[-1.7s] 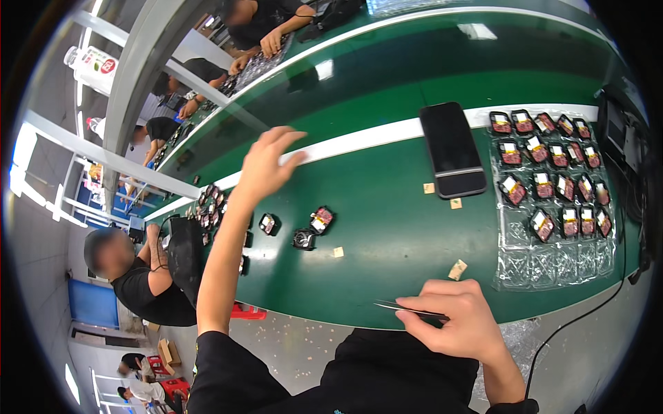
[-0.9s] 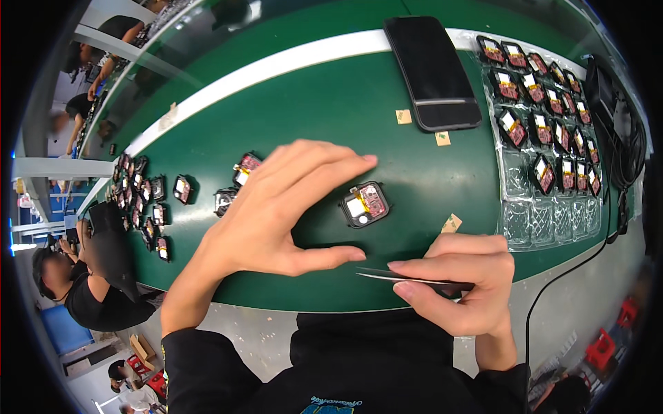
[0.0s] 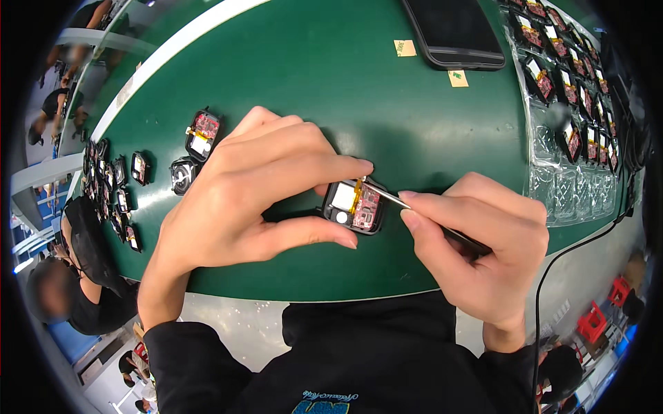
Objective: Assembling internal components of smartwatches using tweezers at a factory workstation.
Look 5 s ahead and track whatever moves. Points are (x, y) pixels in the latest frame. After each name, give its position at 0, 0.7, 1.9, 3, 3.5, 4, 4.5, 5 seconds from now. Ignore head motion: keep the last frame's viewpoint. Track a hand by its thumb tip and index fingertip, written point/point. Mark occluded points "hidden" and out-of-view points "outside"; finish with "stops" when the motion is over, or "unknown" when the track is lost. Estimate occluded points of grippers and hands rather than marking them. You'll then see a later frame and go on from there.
metal tweezers: (423, 214) (402, 202) (394, 215) (359, 265) (380, 279) (420, 252) (437, 236) (406, 215)
open smartwatch case with red circuit board: (353, 206) (352, 203) (342, 214) (607, 191) (612, 194) stops
open smartwatch case with red circuit board: (204, 134) (204, 134) (204, 134) (204, 134) (204, 134) (310, 165) (352, 209) (353, 216)
left hand: (338, 253)/(353, 169) (337, 257)/(342, 166) (328, 261)/(335, 183) (599, 200)/(612, 185) (245, 141)/(245, 79) (279, 187)/(306, 127) (334, 247)/(350, 170) (329, 265)/(345, 175)
right hand: (418, 219)/(410, 199) (418, 214)/(409, 189) (409, 223)/(398, 206) (360, 270)/(380, 262) (381, 288)/(387, 280) (404, 252)/(400, 233) (422, 231)/(423, 211) (415, 221)/(407, 204)

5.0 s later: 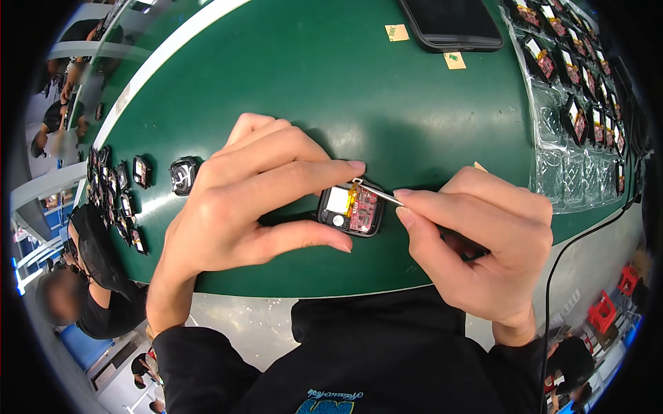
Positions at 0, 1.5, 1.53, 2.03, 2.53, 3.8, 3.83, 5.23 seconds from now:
metal tweezers: (406, 205) (393, 214) (392, 214) (391, 214) (381, 300) (400, 272) (397, 272) (422, 217)
open smartwatch case with red circuit board: (351, 208) (340, 220) (339, 221) (338, 219) (330, 198) (611, 176) stops
open smartwatch case with red circuit board: (184, 176) (184, 176) (184, 176) (184, 176) (184, 176) (187, 181) (190, 179) (344, 207)
left hand: (331, 259)/(342, 167) (327, 271)/(332, 184) (326, 271)/(331, 185) (326, 269)/(330, 185) (325, 236)/(330, 162) (201, 201)/(182, 162) (203, 194)/(186, 155) (332, 254)/(339, 168)
right hand: (417, 210)/(406, 193) (414, 220)/(398, 204) (414, 221)/(398, 202) (414, 222)/(399, 204) (382, 300)/(381, 300) (394, 275)/(389, 265) (394, 273)/(389, 263) (421, 219)/(414, 204)

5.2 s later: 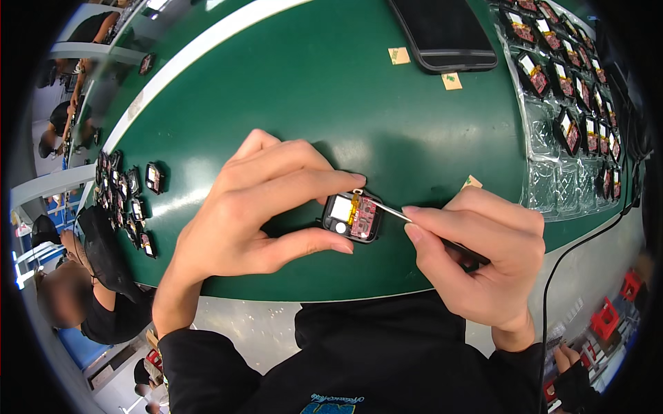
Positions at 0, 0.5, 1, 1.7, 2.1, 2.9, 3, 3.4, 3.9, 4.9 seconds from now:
metal tweezers: (423, 226) (418, 222) (404, 214) (401, 218) (408, 223) (402, 226) (405, 253) (388, 292) (392, 283) (407, 283)
open smartwatch case with red circuit board: (351, 216) (355, 218) (355, 212) (346, 221) (347, 223) (341, 216) (345, 209) (515, 156) (592, 186) (592, 186)
left hand: (339, 260)/(347, 181) (338, 266)/(346, 179) (343, 262)/(340, 178) (329, 272)/(341, 188) (333, 269)/(339, 196) (333, 260)/(340, 187) (334, 244)/(347, 182) (491, 200)/(525, 129) (513, 99)/(537, 76) (326, 194)/(324, 82)
right hand: (422, 228)/(415, 214) (417, 225)/(408, 205) (421, 225)/(410, 200) (415, 226)/(403, 209) (415, 226)/(403, 209) (418, 234)/(412, 222) (417, 257)/(411, 246) (389, 299)/(382, 290) (391, 295)/(380, 282) (403, 284)/(391, 272)

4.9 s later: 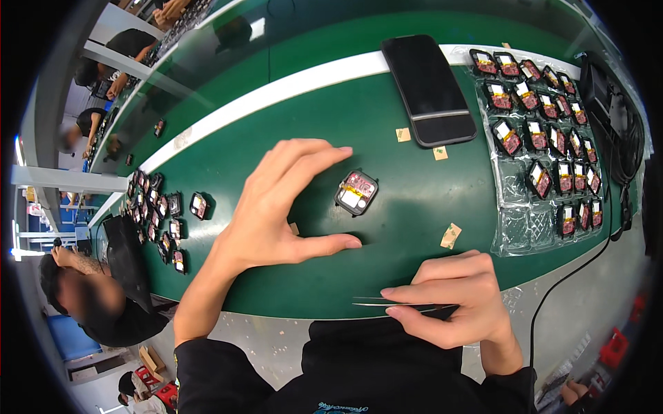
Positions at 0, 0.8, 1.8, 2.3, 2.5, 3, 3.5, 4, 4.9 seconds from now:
metal tweezers: (402, 303) (422, 260) (412, 252) (404, 248) (404, 253) (402, 255) (400, 259) (384, 314) (397, 310)
open smartwatch case with red circuit board: (356, 193) (371, 246) (370, 245) (369, 246) (363, 250) (361, 253) (361, 251) (415, 211) (542, 229)
open smartwatch case with red circuit board: (159, 128) (159, 128) (159, 128) (159, 128) (159, 128) (159, 128) (159, 128) (159, 128) (204, 94)
left hand: (344, 237)/(348, 155) (359, 283)/(370, 220) (357, 280)/(366, 219) (355, 284)/(365, 218) (350, 289)/(361, 223) (351, 288)/(361, 229) (349, 284)/(360, 229) (406, 244)/(427, 191) (212, 97)/(206, 86)
right hand: (399, 306)/(389, 293) (421, 261)/(413, 245) (421, 258)/(413, 241) (418, 257)/(410, 240) (417, 258)/(408, 241) (415, 262)/(405, 247) (414, 265)/(404, 251) (387, 314)/(382, 309) (391, 314)/(388, 307)

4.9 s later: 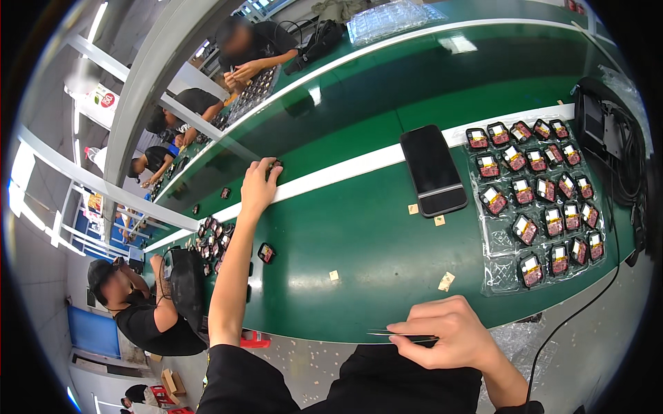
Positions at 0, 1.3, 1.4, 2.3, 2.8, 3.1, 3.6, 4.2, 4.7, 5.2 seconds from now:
metal tweezers: (404, 334) (415, 289) (414, 288) (412, 292) (409, 296) (407, 295) (397, 329) (400, 332) (397, 333) (406, 324)
open smartwatch case with red circuit board: (276, 166) (386, 285) (386, 285) (380, 288) (379, 291) (379, 291) (385, 279) (498, 236) stops
open smartwatch case with red circuit board: (225, 193) (225, 193) (225, 193) (225, 193) (225, 193) (225, 193) (225, 193) (225, 193) (258, 172) (376, 260)
left hand: (281, 168)/(276, 158) (378, 314)/(388, 268) (378, 314)/(387, 268) (367, 318)/(382, 274) (368, 321)/(381, 278) (369, 319)/(379, 279) (381, 299)/(389, 265) (445, 221)/(465, 210) (261, 174)/(260, 166) (371, 280)/(393, 247)
right hand: (399, 337)/(397, 332) (419, 295)/(413, 283) (420, 295)/(413, 282) (418, 297)/(413, 285) (417, 299)/(408, 289) (417, 301)/(408, 290) (401, 331)/(393, 321) (395, 336)/(392, 330) (393, 336)/(390, 328) (402, 327)/(397, 317)

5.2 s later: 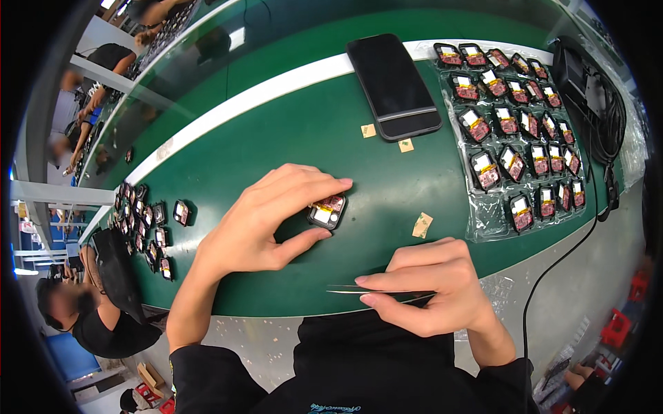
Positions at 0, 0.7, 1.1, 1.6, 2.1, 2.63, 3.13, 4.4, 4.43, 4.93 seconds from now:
metal tweezers: (378, 291) (400, 253) (383, 248) (377, 245) (379, 251) (387, 257) (391, 279) hidden hidden hidden
open smartwatch case with red circuit board: (327, 210) (337, 240) (343, 247) (342, 245) (336, 252) (336, 252) (343, 247) (490, 207) stops
left hand: (318, 233)/(345, 187) (330, 270)/(336, 214) (333, 282)/(341, 220) (334, 281)/(338, 219) (323, 290)/(336, 228) (327, 292)/(335, 234) (331, 274)/(341, 226) (412, 292)/(444, 216) (415, 292)/(450, 217) (425, 301)/(463, 241)
right hand: (373, 294)/(366, 284) (396, 254)/(390, 240) (390, 252)/(381, 238) (389, 254)/(378, 234) (390, 256)/(378, 242) (388, 256)/(377, 242) (392, 283)/(392, 266) (456, 233)/(454, 243) (460, 233)/(458, 243) (462, 252)/(463, 259)

